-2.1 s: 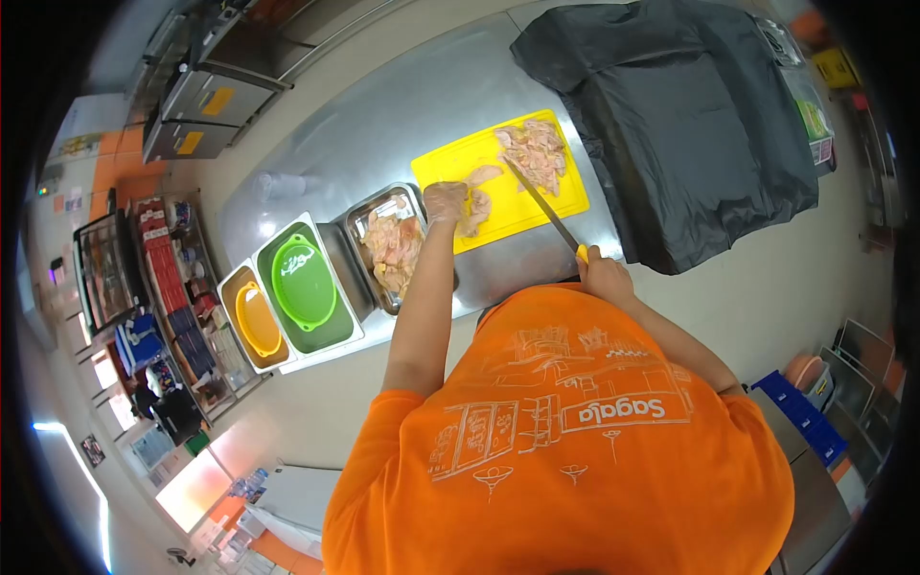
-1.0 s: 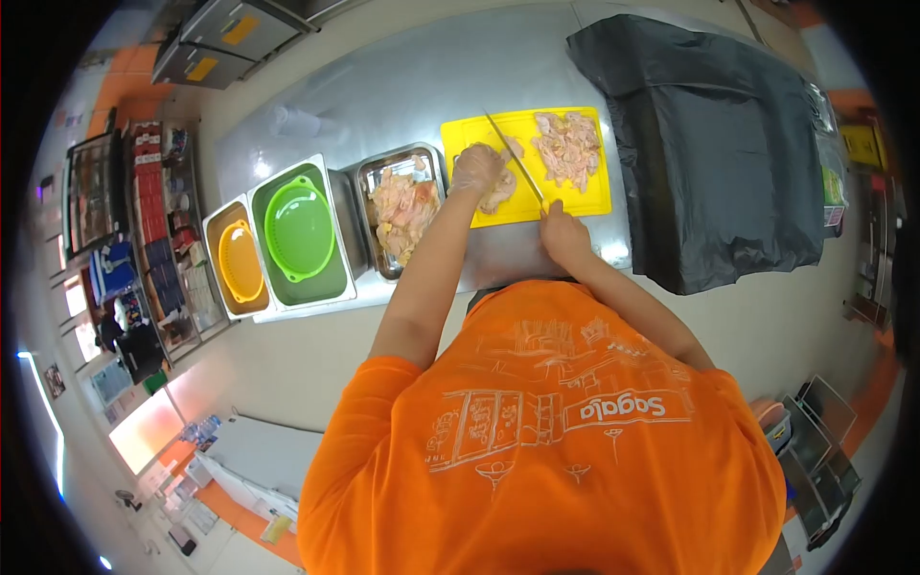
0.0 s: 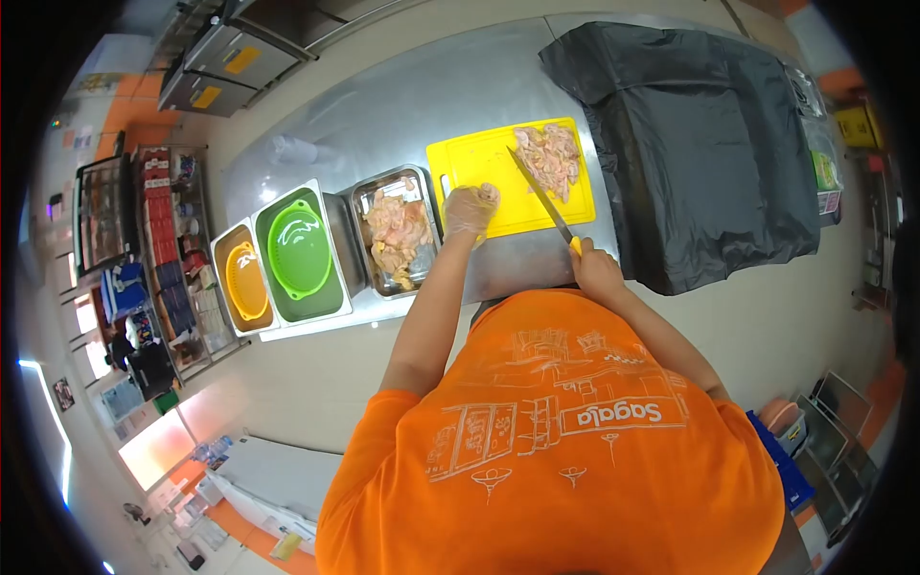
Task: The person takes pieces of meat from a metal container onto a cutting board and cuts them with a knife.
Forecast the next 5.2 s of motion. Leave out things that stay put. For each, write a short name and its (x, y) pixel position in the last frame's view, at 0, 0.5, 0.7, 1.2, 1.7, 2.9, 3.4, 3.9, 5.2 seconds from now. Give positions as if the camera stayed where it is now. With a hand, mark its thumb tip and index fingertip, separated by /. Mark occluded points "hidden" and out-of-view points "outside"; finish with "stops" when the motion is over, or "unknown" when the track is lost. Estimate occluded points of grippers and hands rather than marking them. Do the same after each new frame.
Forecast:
yellow-handled knife: (551, 210) (554, 205) (541, 220) (531, 219) (503, 194) (516, 211) (504, 204) (523, 219) (539, 214)
long strip of raw chicken: (486, 196) (497, 179) (495, 184) (492, 190) (485, 196) (485, 201) (484, 209) (465, 207) (484, 168)
left hand: (496, 194)/(481, 201) (508, 183)/(493, 176) (499, 189)/(489, 189) (493, 200)/(480, 207) (488, 193)/(475, 215) (481, 218)/(477, 221) (479, 216)/(476, 218) (468, 209)/(456, 223) (488, 169)/(474, 175)
right hand: (573, 252)/(585, 252) (576, 252)/(589, 252) (568, 259)/(582, 257) (562, 258)/(577, 256) (537, 233)/(550, 229) (553, 245)/(568, 237) (537, 236)/(552, 230) (557, 255)/(570, 247) (567, 254)/(578, 251)

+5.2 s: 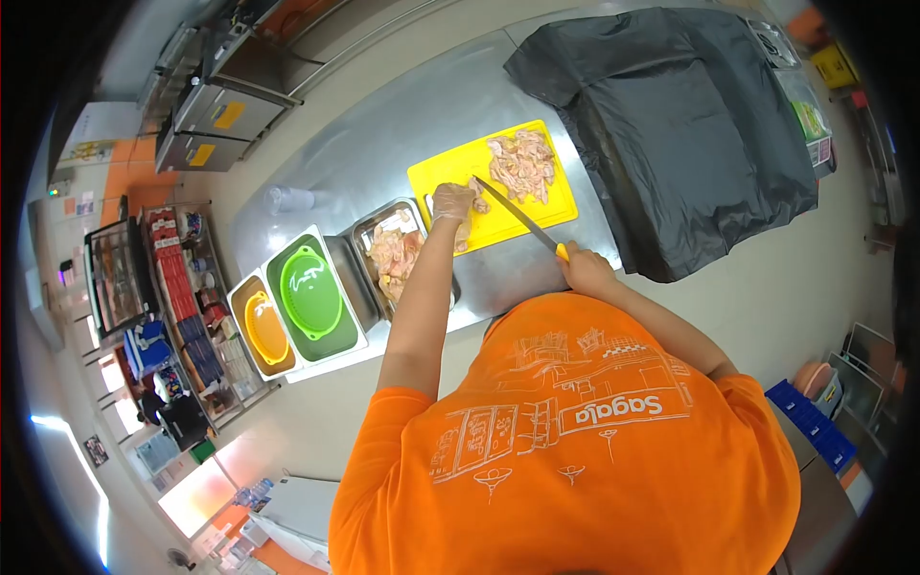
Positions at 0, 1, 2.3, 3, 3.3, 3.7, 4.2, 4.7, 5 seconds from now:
yellow-handled knife: (529, 224) (526, 213) (519, 212) (527, 205) (509, 212) (509, 209) (512, 210) (516, 209) (523, 206)
left hand: (476, 189)/(464, 197) (462, 190)/(454, 196) (451, 202)/(448, 204) (461, 190)/(451, 196) (457, 198)/(455, 203) (449, 204)/(446, 209) (449, 203)/(446, 208) (458, 182)/(453, 193) (475, 172)/(471, 188)
right hand: (562, 259)/(573, 254) (557, 254)/(570, 251) (555, 250)/(568, 248) (560, 246)/(572, 244) (548, 247)/(560, 244) (546, 242)/(557, 239) (548, 244)/(560, 239) (549, 246)/(562, 242) (555, 245)/(568, 242)

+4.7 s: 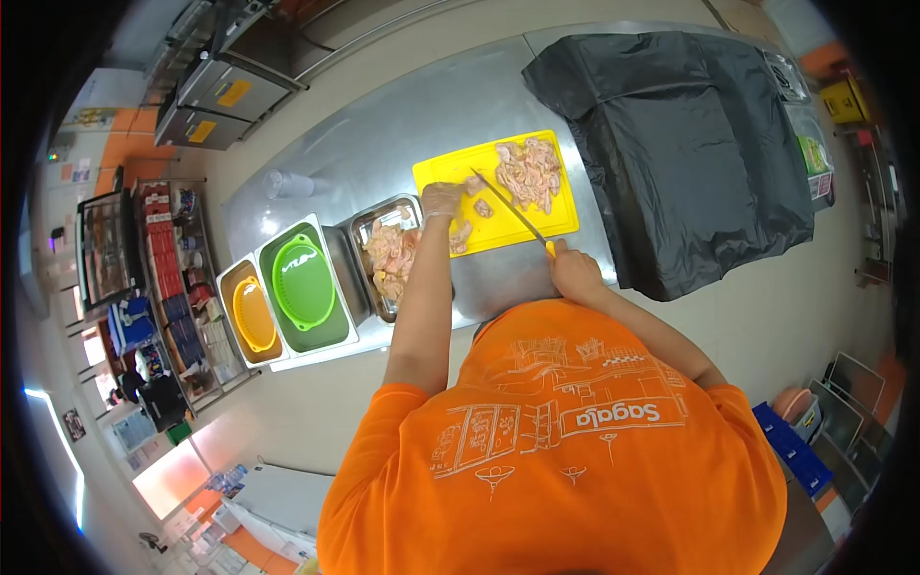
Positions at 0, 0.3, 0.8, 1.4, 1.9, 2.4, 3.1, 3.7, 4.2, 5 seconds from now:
yellow-handled knife: (520, 217) (527, 214) (544, 203) (525, 214) (513, 210) (495, 199) (519, 203) (539, 211) (527, 210) (527, 226)
long strip of raw chicken: (471, 184) (478, 180) (480, 179) (481, 180) (482, 180) (476, 181) (472, 190) (480, 205) (476, 206) (468, 208)
left hand: (463, 184)/(457, 195) (483, 177)/(478, 191) (487, 174)/(478, 182) (484, 188)/(476, 193) (479, 188)/(464, 194) (480, 183)/(467, 197) (480, 188)/(469, 191) (491, 215)/(484, 212) (488, 219)/(475, 216) (479, 205)/(466, 213)
right hand: (550, 257)/(562, 253) (556, 255)/(568, 254) (568, 252)/(580, 250) (552, 255)/(565, 252) (541, 249)/(554, 246) (523, 239)/(534, 237) (541, 245)/(554, 242) (561, 249)/(572, 250) (557, 252)/(571, 250) (556, 266)/(572, 261)

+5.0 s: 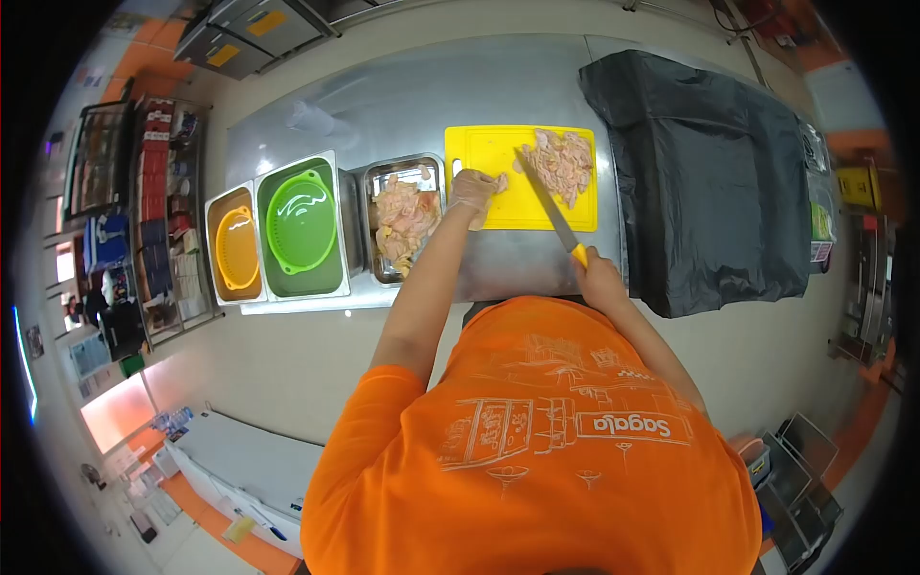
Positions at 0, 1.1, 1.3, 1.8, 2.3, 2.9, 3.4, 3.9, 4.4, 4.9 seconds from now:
yellow-handled knife: (553, 214) (549, 236) (551, 236) (559, 234) (560, 226) (590, 210) (540, 214) (525, 192) (568, 203) (533, 209)
long strip of raw chicken: (497, 183) (499, 186) (502, 185) (490, 171) (495, 167) (518, 169) (496, 184) (491, 184) (517, 172) (505, 179)
left hand: (510, 182)/(494, 187) (494, 191)/(487, 190) (493, 186)/(490, 188) (479, 171)/(478, 169) (488, 167)/(491, 166) (510, 171)/(506, 166) (483, 208)/(471, 203) (489, 208)/(480, 199) (523, 173)/(514, 173) (493, 193)/(489, 186)
right hand: (574, 260)/(588, 259) (571, 277)/(585, 277) (574, 278)/(587, 278) (579, 278)/(592, 278) (579, 274)/(590, 273) (599, 259)/(609, 263) (560, 260)/(573, 260) (544, 236)/(557, 234) (580, 253)/(592, 257) (554, 254)/(567, 255)

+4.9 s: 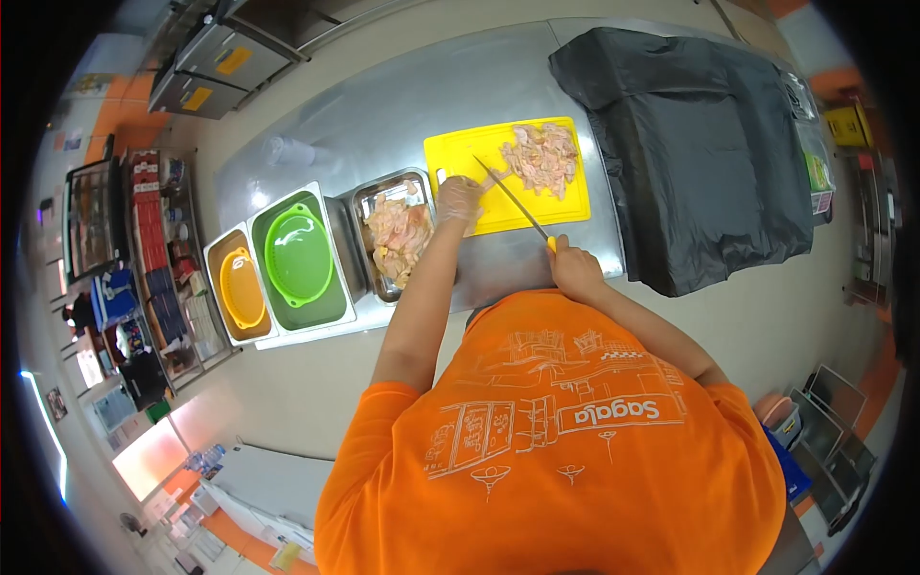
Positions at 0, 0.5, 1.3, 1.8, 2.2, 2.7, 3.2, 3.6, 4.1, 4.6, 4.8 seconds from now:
yellow-handled knife: (522, 208) (497, 181) (543, 206) (552, 208) (560, 213) (534, 234) (547, 231) (551, 229) stops
piece of raw chicken: hidden hidden (470, 217) (486, 206) (483, 181) (479, 197) (489, 197) (490, 190) (473, 188) (464, 184) (464, 180)
left hand: (481, 197)/(476, 191) (483, 189)/(475, 195) (468, 212)/(462, 216) (481, 197)/(474, 201) (489, 175)/(480, 173) (491, 198)/(479, 205) (483, 190)/(472, 198) (488, 188)/(478, 199) (451, 186)/(456, 183) (426, 183)/(422, 180) (433, 179)/(429, 176)
right hand: (549, 251)/(563, 249) (525, 219)/(540, 216) (566, 248)/(580, 247) (574, 251)/(586, 250) (581, 256)/(592, 255) (564, 273)/(577, 268) (573, 272)/(588, 268) (579, 272)/(592, 270) stops

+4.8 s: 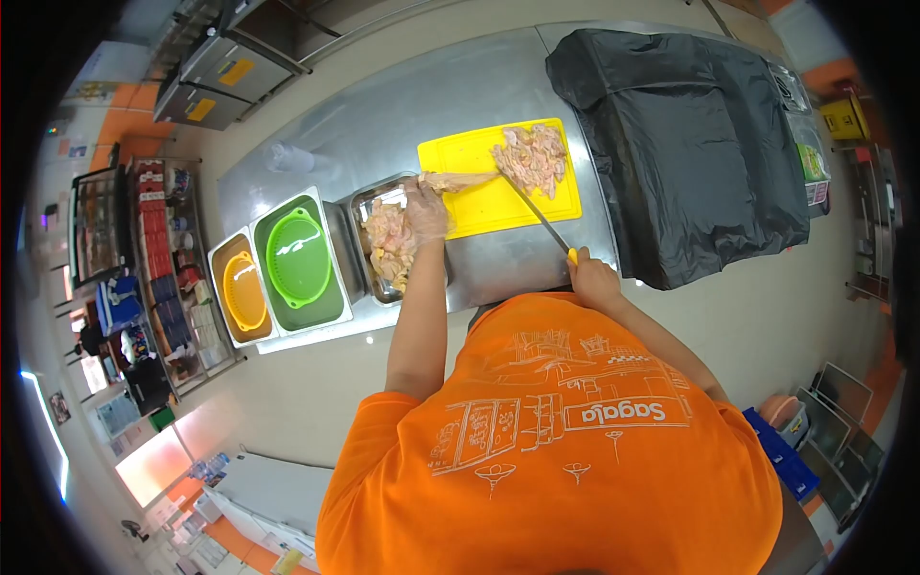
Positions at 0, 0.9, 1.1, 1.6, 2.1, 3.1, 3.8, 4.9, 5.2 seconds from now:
yellow-handled knife: (543, 221) (546, 217) (529, 227) (536, 224) (511, 215) (531, 200) (533, 199) (501, 194) (507, 188)
piece of raw chicken: (454, 181) (476, 191) (479, 191) (479, 194) (474, 199) (474, 203) (485, 195) (475, 199) (477, 196)
left hand: (425, 181)/(422, 178) (458, 213)/(453, 216) (478, 208)/(469, 197) (466, 219)/(463, 214) (474, 214)/(458, 212) (475, 192)/(459, 200) (487, 185)/(487, 192) (465, 198)/(457, 204) (465, 199)/(456, 203)
right hand: (570, 263)/(584, 262) (573, 261)/(587, 259) (560, 264)/(574, 261) (566, 267)/(581, 263) (544, 250)/(559, 245) (559, 238)/(574, 234) (564, 242)/(576, 240) (538, 228)/(552, 223) (540, 222)/(554, 215)

